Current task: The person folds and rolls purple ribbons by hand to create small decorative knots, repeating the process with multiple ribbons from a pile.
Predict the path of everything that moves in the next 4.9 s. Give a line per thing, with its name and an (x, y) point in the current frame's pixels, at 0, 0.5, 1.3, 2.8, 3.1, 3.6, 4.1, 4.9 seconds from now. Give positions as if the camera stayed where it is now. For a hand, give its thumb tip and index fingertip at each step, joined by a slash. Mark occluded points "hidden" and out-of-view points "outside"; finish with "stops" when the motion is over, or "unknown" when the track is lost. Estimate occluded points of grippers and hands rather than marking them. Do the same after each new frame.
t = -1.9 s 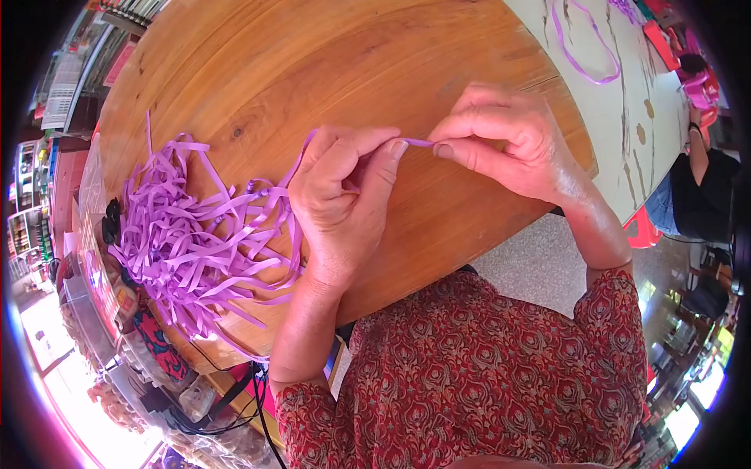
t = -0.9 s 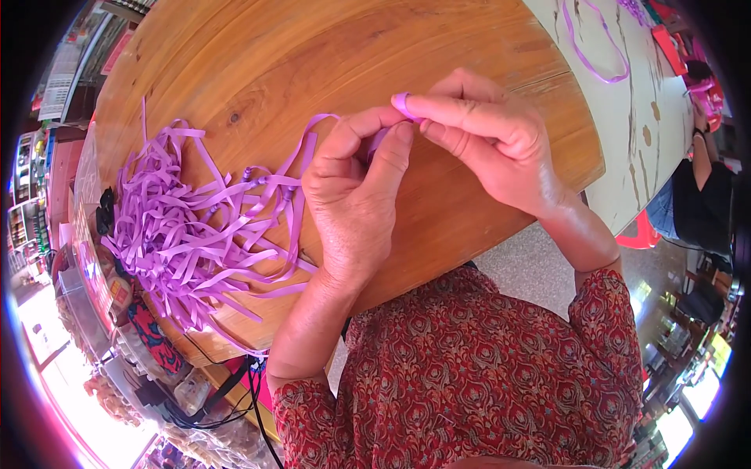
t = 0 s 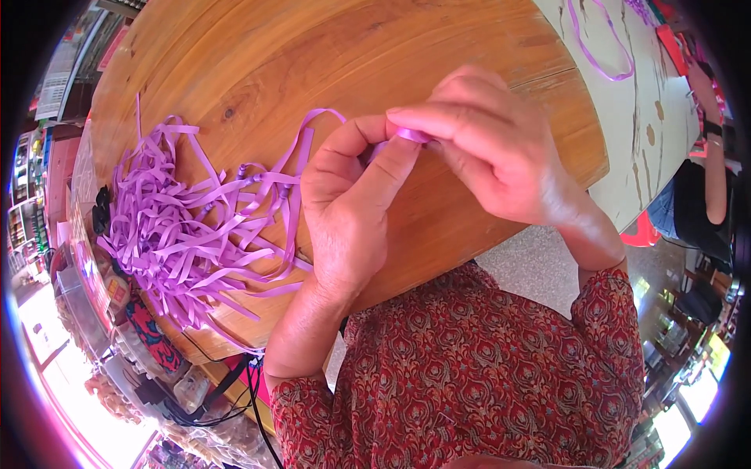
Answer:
purple ribbon with clasp: (408, 135) (385, 185) (373, 145) (397, 130) (416, 133) (408, 125) (412, 131) (454, 106)
left hand: (404, 140)/(406, 125) (389, 133)/(392, 125) (406, 138)/(399, 127) (394, 145)/(391, 129) (411, 155)/(404, 129) (401, 147)/(389, 129) (397, 148)/(390, 135) (408, 152)/(405, 118)
right hand: (437, 142)/(406, 112) (439, 155)/(398, 134) (425, 122)/(422, 115) (429, 133)/(426, 126) (440, 128)/(441, 114) (443, 103)/(437, 88) (448, 115)/(421, 59) (534, 77)/(525, 47)

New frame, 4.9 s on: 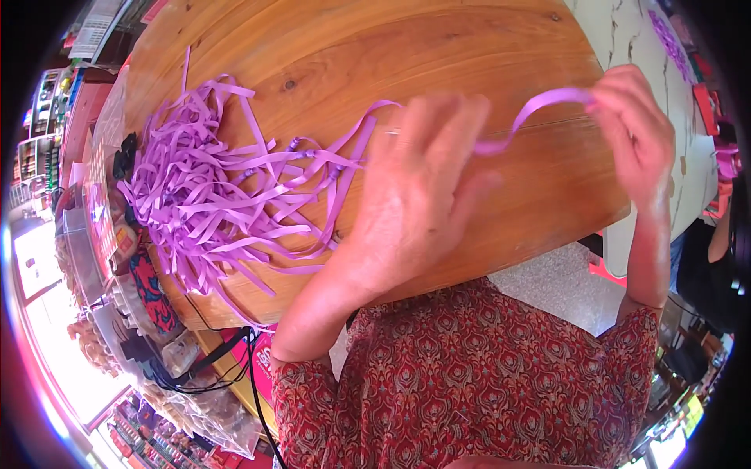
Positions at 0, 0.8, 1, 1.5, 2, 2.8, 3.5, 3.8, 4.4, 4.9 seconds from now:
purple ribbon with clasp: (516, 127) (464, 103) (471, 97) (425, 183) (532, 194) (441, 185) (458, 204) (450, 213) (419, 174) (426, 183)
left hand: (475, 158)/(482, 126) (299, 158)/(298, 144) (292, 162)/(296, 143) (301, 216)/(296, 210) (223, 254)/(213, 250) (191, 299)/(187, 288) (252, 191)/(297, 181) (364, 186)/(380, 162) (408, 183)/(412, 168) (418, 191)/(420, 185)
right hand: (589, 118)/(588, 91) (323, 157)/(318, 141) (325, 166)/(313, 146) (538, 173)/(541, 168) (703, 178)/(707, 163) (718, 143)/(715, 132) (610, 102)/(608, 71) (467, 159)/(456, 115) (435, 184)/(415, 150) (436, 188)/(425, 166)

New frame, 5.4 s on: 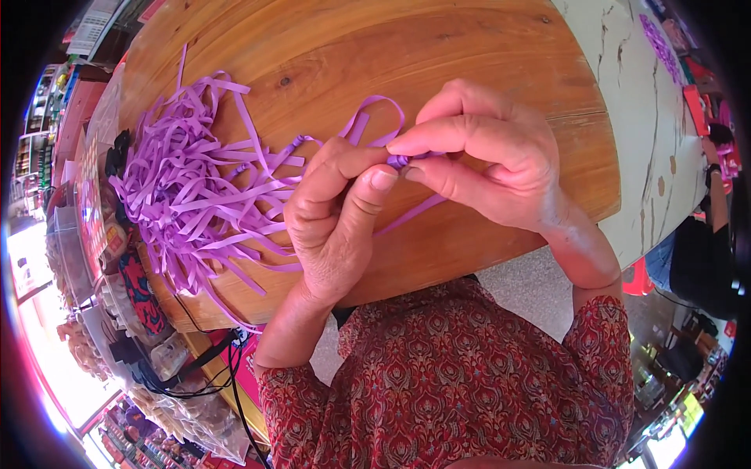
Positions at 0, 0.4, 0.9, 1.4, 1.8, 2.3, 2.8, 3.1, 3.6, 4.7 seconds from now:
purple ribbon with clasp: (417, 211) (428, 210) (434, 207) (441, 210) (445, 210) (450, 214) (448, 203) (448, 204) (445, 218) (621, 64)
left hand: (394, 171)/(395, 160) (390, 171)/(386, 154) (394, 173)/(390, 160) (406, 190)/(399, 175) (409, 190)/(403, 175) (411, 197)/(405, 182) (420, 214)/(410, 199) (421, 211)/(413, 200) (371, 164)/(382, 146) (465, 269)/(439, 242)
right hand: (420, 167)/(402, 144) (419, 176)/(399, 134) (420, 169)/(418, 148) (428, 179)/(422, 162) (434, 175)/(427, 164) (431, 188)/(427, 174) (431, 214)/(428, 189) (426, 213)/(422, 180) (443, 154)/(434, 129) (366, 161)/(351, 146)

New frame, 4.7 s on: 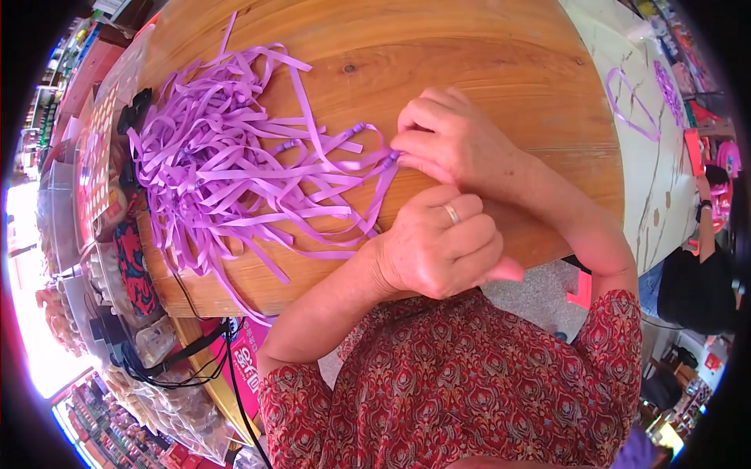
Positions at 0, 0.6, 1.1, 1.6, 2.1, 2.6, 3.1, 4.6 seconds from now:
purple ribbon with clasp: (387, 164) (461, 94) (466, 152) (451, 140) (456, 119) (462, 141) (471, 157) (451, 165)
left hand: (503, 266)/(487, 239) (349, 108)/(340, 98) (459, 151)/(457, 114) (463, 129)/(461, 99) (443, 142)/(443, 133) (453, 153)/(454, 139) (452, 145)/(452, 132) (467, 167)/(469, 158)
right hand: (415, 160)/(407, 143) (532, 122)/(523, 99) (484, 158)/(484, 140) (484, 148)/(482, 130) (522, 108)/(513, 90) (494, 152)/(485, 123) (492, 187)/(481, 174) (492, 184)/(481, 156)

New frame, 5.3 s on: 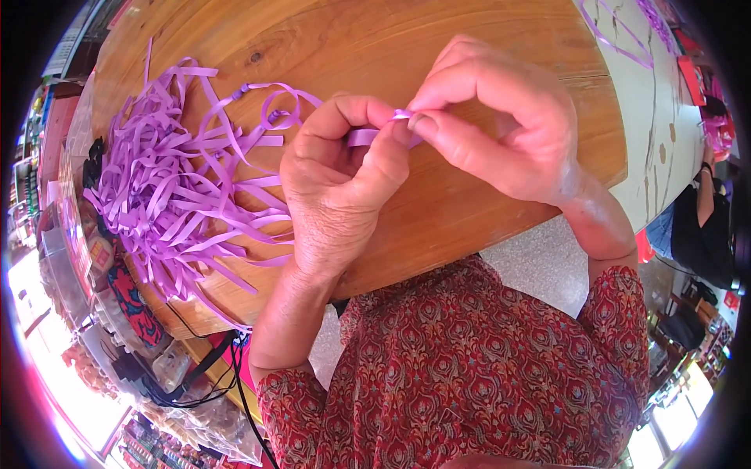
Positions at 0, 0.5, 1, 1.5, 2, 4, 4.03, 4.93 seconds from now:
purple ribbon with clasp: (366, 136) (401, 120) (401, 128) (400, 139) (393, 136) (432, 138) (434, 138) (334, 165)
left hand: (399, 127)/(391, 113) (399, 134)/(393, 115) (404, 141)/(396, 125) (426, 154)/(414, 126) (407, 144)/(404, 128) (409, 153)/(407, 150) (409, 154)/(408, 152) (67, 265)/(95, 245)
right hand: (427, 130)/(421, 111) (426, 119)/(414, 102) (432, 132)/(426, 118) (450, 113)/(448, 105) (469, 102)/(449, 64) (479, 146)/(462, 111) (478, 146)/(463, 111) (418, 164)/(410, 153)

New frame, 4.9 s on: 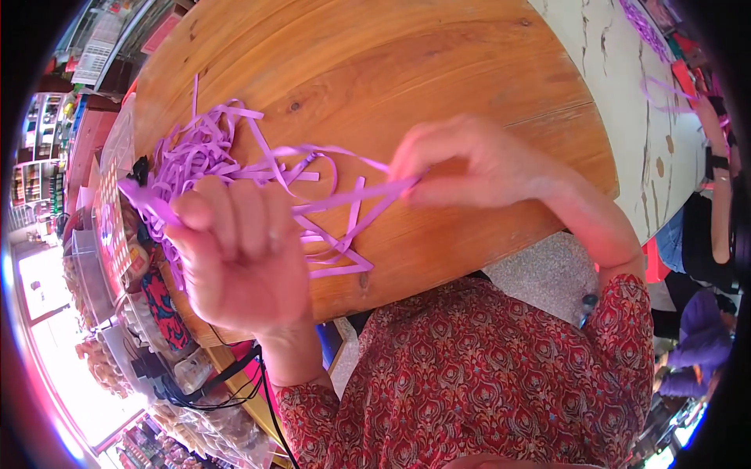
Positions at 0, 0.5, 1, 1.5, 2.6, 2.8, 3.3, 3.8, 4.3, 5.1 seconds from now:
purple ribbon with clasp: (352, 196) (390, 135) (470, 128) (428, 137) (448, 138) (447, 157) (431, 125) (432, 136) (423, 155) (426, 139)
left hand: (170, 236)/(205, 224) (162, 184)/(165, 162) (458, 154)/(452, 136) (431, 153)/(424, 124) (423, 149)/(422, 143) (423, 142)/(422, 135) (432, 150)/(427, 135) (431, 149)/(430, 136) (428, 152)/(428, 144) (431, 147)/(424, 137)
right hand: (417, 196)/(411, 189) (528, 117)/(510, 110) (497, 127)/(481, 98) (463, 141)/(457, 122) (488, 133)/(484, 123) (475, 178)/(464, 168) (455, 145)/(431, 123) (450, 147)/(441, 128) (458, 160)/(430, 132) (448, 150)/(445, 129)

